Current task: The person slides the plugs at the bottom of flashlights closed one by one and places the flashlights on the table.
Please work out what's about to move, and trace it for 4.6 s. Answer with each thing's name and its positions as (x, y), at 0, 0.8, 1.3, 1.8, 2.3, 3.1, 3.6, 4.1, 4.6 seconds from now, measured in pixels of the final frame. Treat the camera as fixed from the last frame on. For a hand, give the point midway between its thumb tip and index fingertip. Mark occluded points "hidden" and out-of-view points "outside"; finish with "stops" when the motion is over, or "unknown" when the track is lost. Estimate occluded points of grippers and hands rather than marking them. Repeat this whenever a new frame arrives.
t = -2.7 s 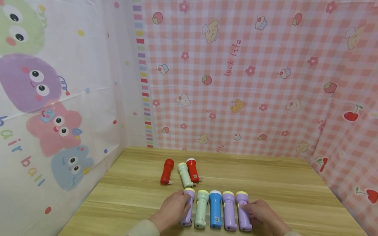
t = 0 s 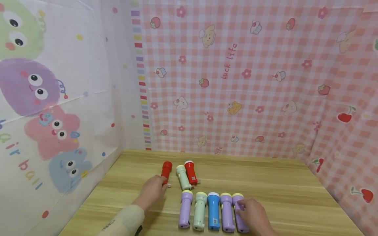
left hand: (167, 183) (159, 172) (162, 167) (163, 167) (165, 171) stops

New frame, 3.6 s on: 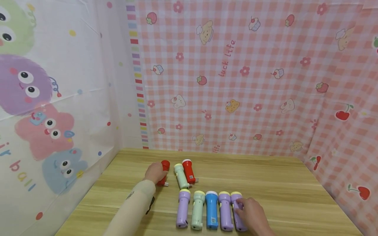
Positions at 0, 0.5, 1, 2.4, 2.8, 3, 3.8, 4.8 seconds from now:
all-red flashlight: (163, 173) (163, 173) (163, 173) (171, 170) (176, 172) (180, 173) (187, 176) (196, 177)
left hand: (164, 170) (164, 170) (164, 169) (173, 168) (178, 169) (181, 170) (188, 172) (196, 172)
right hand: (233, 201) (233, 201) (233, 201) (233, 202) (233, 201) (233, 200) (234, 200) (206, 187)

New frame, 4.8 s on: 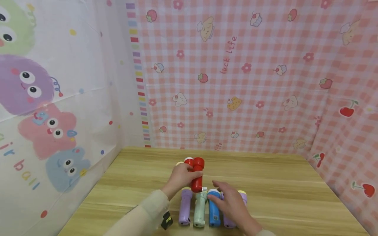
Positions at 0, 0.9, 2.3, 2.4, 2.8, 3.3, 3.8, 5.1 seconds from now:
right hand: (207, 185) (201, 185) (203, 185) (203, 185) (202, 184) (202, 184) (204, 186) (214, 190)

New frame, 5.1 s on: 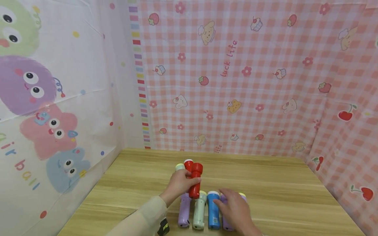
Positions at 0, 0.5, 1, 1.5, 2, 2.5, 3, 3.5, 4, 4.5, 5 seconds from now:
all-red flashlight: (196, 181) (194, 181) (190, 182) (185, 182) (180, 184) (174, 189) (172, 195) (173, 200) (172, 204) stops
left hand: (195, 175) (194, 176) (191, 176) (186, 177) (181, 179) (176, 184) (175, 191) (174, 195) (174, 198) stops
right hand: (213, 191) (221, 196) (222, 201) stops

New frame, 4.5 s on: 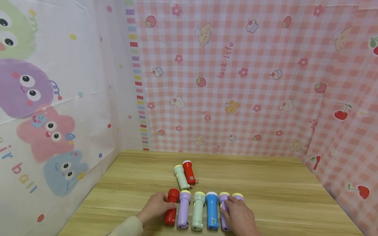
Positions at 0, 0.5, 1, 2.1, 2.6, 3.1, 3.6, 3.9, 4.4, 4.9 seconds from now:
left hand: (172, 201) (172, 201) (171, 195) (172, 176) (174, 171) (177, 169) (178, 171) (179, 171) (182, 174) (183, 177)

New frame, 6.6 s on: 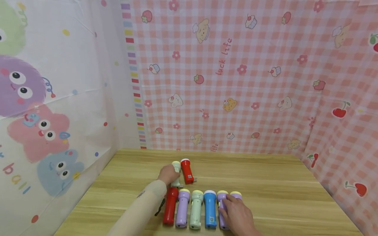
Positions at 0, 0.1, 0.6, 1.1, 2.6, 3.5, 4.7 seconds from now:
pale green flashlight with yellow rim: (175, 174) (175, 174) (174, 168) (176, 167) (184, 173) (187, 175) (193, 175)
left hand: (176, 172) (176, 171) (175, 167) (176, 165) (185, 171) (187, 172) (193, 172)
right hand: (219, 200) (219, 200) (219, 201) (219, 201) (219, 201) (212, 192) (203, 183)

